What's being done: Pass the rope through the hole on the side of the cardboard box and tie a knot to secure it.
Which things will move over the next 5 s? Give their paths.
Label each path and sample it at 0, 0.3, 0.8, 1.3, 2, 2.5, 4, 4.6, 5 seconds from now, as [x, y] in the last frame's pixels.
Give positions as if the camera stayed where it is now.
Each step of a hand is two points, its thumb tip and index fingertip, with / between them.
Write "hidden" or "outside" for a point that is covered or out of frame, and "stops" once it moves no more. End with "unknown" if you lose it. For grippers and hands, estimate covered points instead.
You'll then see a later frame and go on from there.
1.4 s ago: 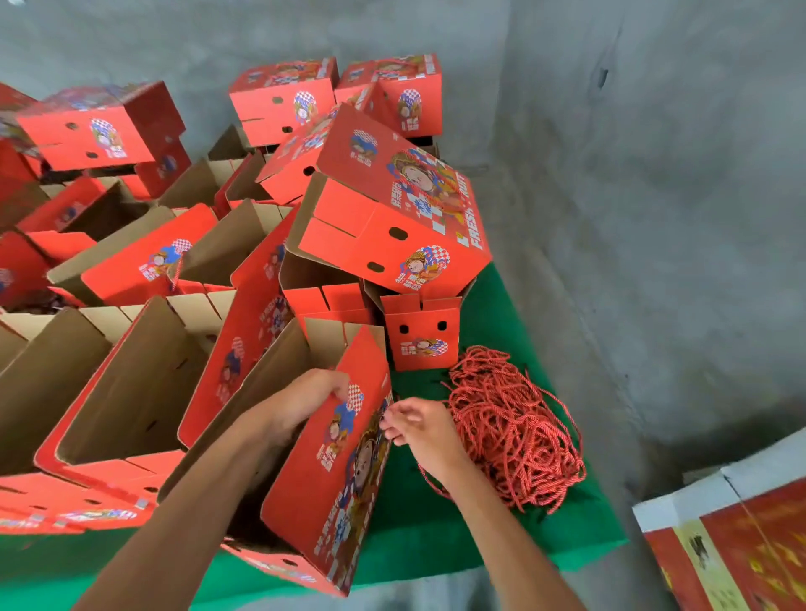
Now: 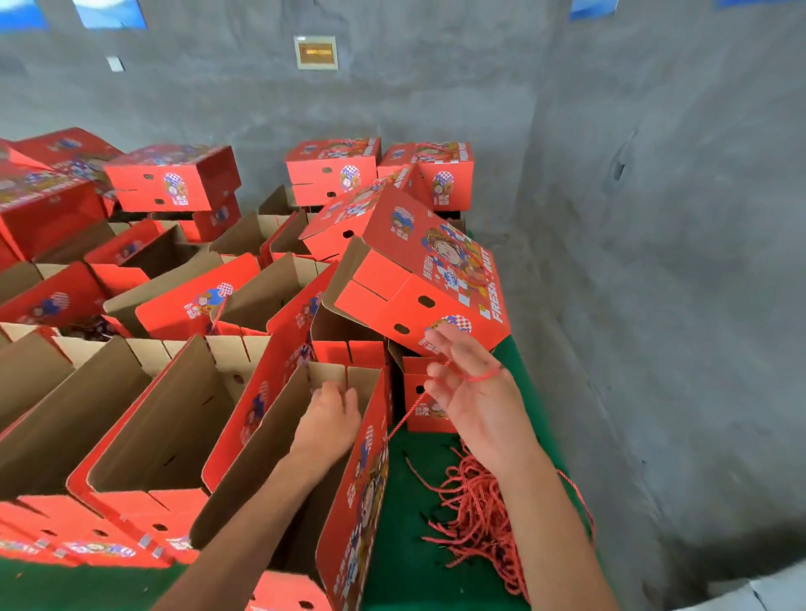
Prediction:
red cardboard fruit box: [302, 491] [287, 484] [287, 484] [287, 484] [305, 493] [305, 491] [254, 464] stops
short red rope: [428, 391] [418, 377] [401, 412] [389, 466] [390, 525] [389, 499] [357, 479] stops
left hand: [353, 388]/[356, 400] [416, 372]/[426, 389] [367, 420]/[377, 412] [368, 468]/[348, 428] [350, 459]/[361, 484] [361, 510]/[348, 515] [262, 362]/[271, 363] outside outside
right hand: [448, 345]/[432, 329] [440, 345]/[418, 328] [422, 382]/[406, 368] [388, 458]/[381, 463] [365, 527]/[361, 535] [361, 514]/[355, 526] [274, 360]/[268, 342] [11, 323]/[11, 302] outside

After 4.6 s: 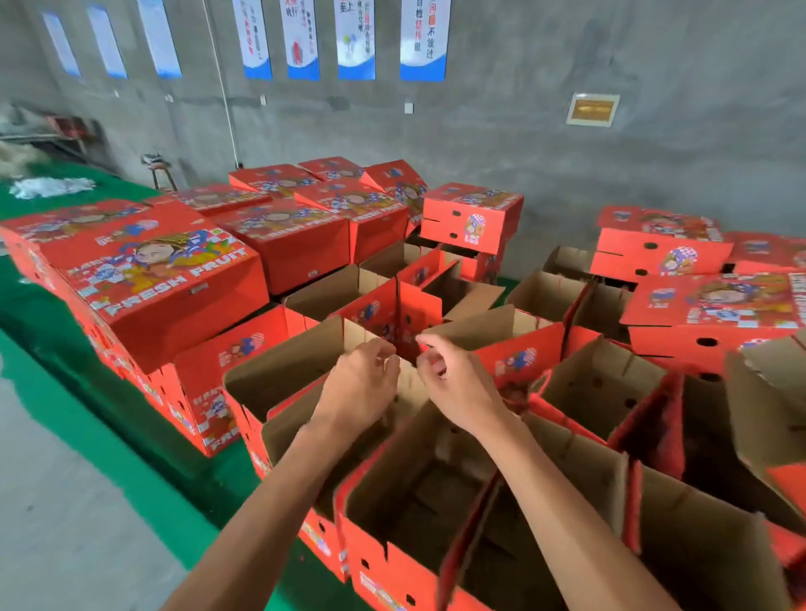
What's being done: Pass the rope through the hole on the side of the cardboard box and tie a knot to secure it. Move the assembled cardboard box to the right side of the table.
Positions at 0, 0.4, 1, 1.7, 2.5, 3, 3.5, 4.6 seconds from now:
red cardboard fruit box: [164, 292] [164, 292] [182, 289] [373, 191] outside outside outside outside
left hand: [394, 357]/[395, 354] [212, 303]/[211, 291] [110, 286]/[95, 305] [303, 200]/[274, 184] unknown
right hand: [420, 357]/[418, 333] [276, 305]/[283, 293] [225, 249]/[256, 251] [458, 211]/[473, 227] outside outside outside outside

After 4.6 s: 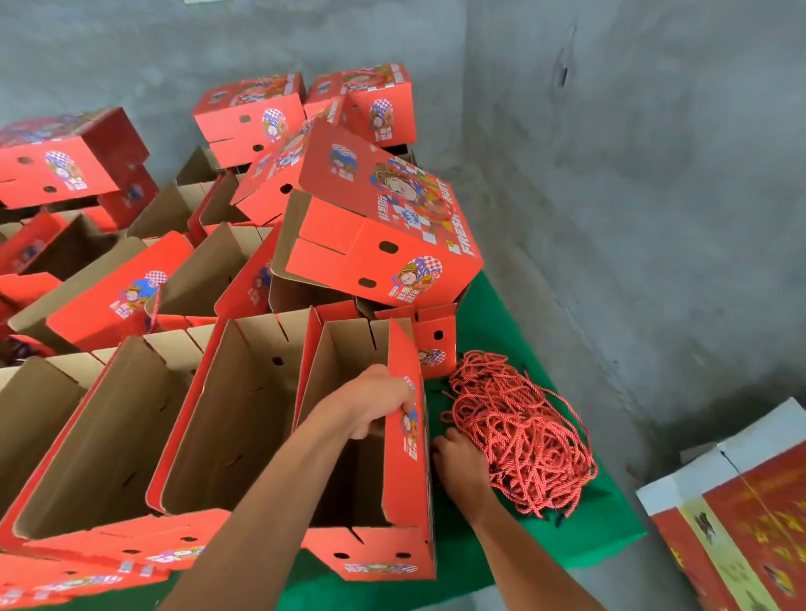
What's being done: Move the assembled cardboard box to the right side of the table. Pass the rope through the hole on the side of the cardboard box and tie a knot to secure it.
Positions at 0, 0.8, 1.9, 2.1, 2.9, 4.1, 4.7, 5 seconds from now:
short red rope: hidden [522, 442] [454, 447] [451, 447] [449, 432] [462, 421] [455, 420] [454, 412]
left hand: [412, 408]/[408, 392] [425, 361]/[426, 384] [401, 377]/[414, 392] [399, 379]/[411, 393] [418, 379]/[430, 410] [427, 418]/[434, 415] [430, 419]/[438, 414] [437, 419]/[445, 408]
right hand: [439, 446]/[435, 439] [507, 430]/[510, 441] [457, 419]/[450, 421] [445, 408]/[437, 402] [436, 394]/[435, 410] [467, 398]/[467, 422] [456, 407]/[463, 421] [447, 399]/[450, 410]

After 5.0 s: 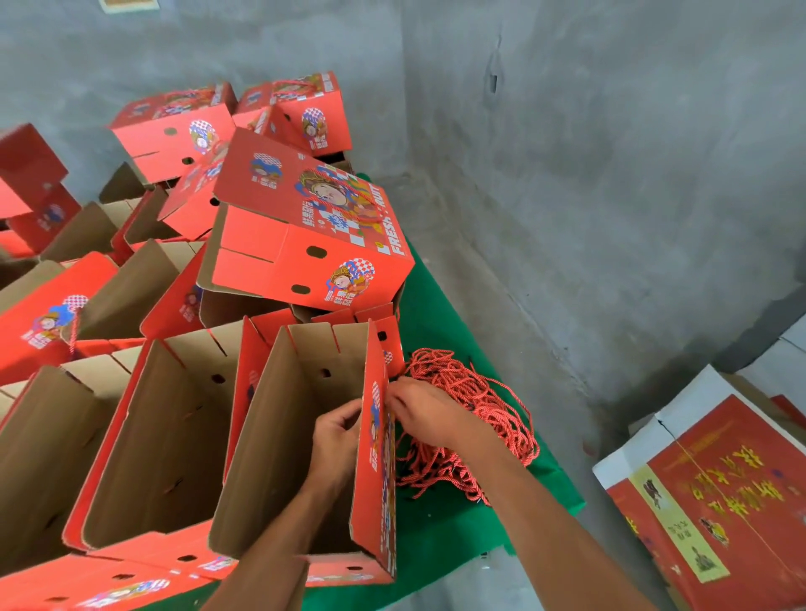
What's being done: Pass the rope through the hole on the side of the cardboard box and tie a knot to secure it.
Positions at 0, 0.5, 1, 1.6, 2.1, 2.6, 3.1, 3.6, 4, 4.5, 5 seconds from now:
short red rope: [397, 409] [389, 391] [406, 317] [439, 324] [446, 364] [419, 384] [399, 448] [397, 438] [401, 457] [394, 449] [384, 434]
left hand: [378, 418]/[385, 406] [360, 391]/[367, 389] [367, 304]/[395, 320] [429, 363]/[433, 363] [447, 411]/[437, 394] [412, 394]/[403, 392] [330, 408]/[351, 425] [330, 409]/[351, 433] [326, 412]/[350, 430] [337, 410]/[374, 456] [355, 457]/[349, 471]
right hand: [388, 397]/[393, 408] [395, 378]/[416, 411] [416, 270]/[420, 286] [420, 309]/[424, 335] [441, 348]/[443, 380] [422, 388]/[419, 399] [389, 461]/[383, 467] [395, 442]/[393, 455] [398, 463]/[392, 478] [384, 456]/[388, 476] [383, 453]/[382, 479]

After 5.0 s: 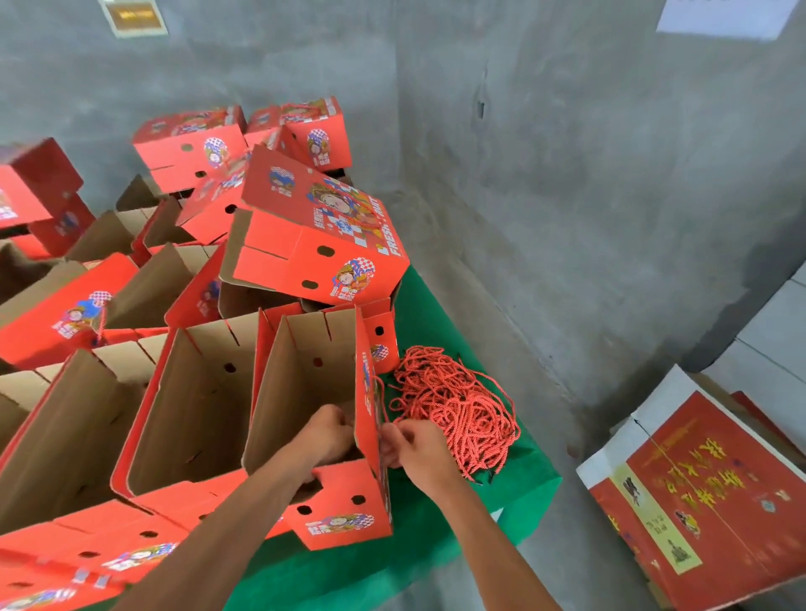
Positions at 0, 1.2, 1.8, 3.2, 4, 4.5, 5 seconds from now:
red cardboard fruit box: [321, 428] [395, 416] [336, 446] [341, 472] [333, 469] [336, 461] [348, 429]
short red rope: hidden hidden [521, 370] [417, 420] [405, 403] [392, 402] [424, 318]
left hand: [358, 428]/[352, 441] [334, 406]/[330, 392] [381, 387]/[370, 369] [363, 383]/[377, 391] [349, 386]/[360, 402] [362, 395]/[375, 401] [374, 310]/[385, 325]
right hand: [382, 425]/[381, 448] [372, 304]/[397, 317] [497, 236]/[497, 279] [425, 413]/[413, 413] [392, 407]/[394, 412] [382, 395]/[391, 412] [407, 282]/[396, 302]

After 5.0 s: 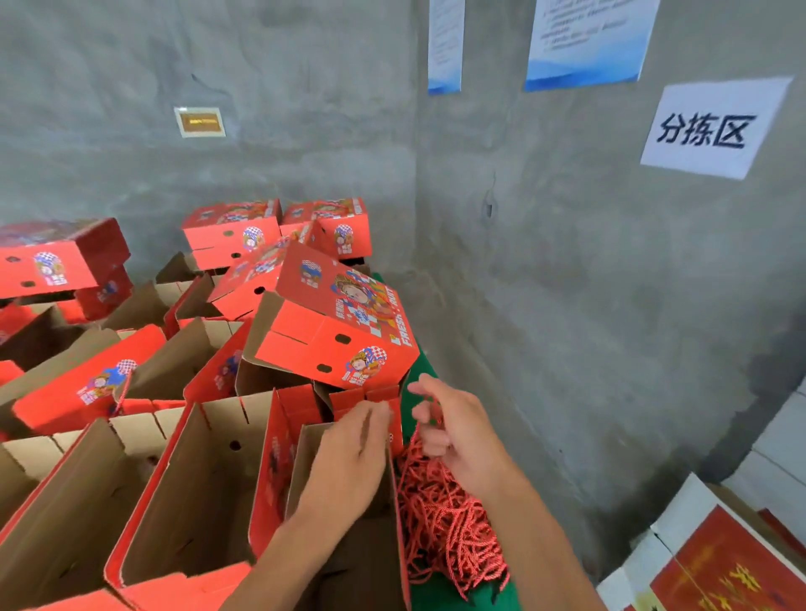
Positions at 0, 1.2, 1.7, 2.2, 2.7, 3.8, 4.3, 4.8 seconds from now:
red cardboard fruit box: [350, 529] [344, 559] [335, 559] [332, 563] [327, 558] [271, 472] [56, 330] [75, 276]
short red rope: [431, 416] [433, 543] [423, 549] [414, 561] [409, 561] [369, 433] hidden hidden
left hand: [385, 407]/[394, 420] [397, 506]/[385, 492] [349, 510]/[365, 516] [347, 507]/[361, 520] [379, 571]/[377, 564] [312, 366]/[332, 391] outside [16, 259]/[7, 262]
right hand: [416, 380]/[405, 398] [431, 531]/[424, 541] [401, 549]/[397, 564] [392, 564]/[393, 583] [392, 563]/[391, 584] [371, 454]/[351, 474] [164, 332]/[192, 303] [91, 290]/[126, 243]

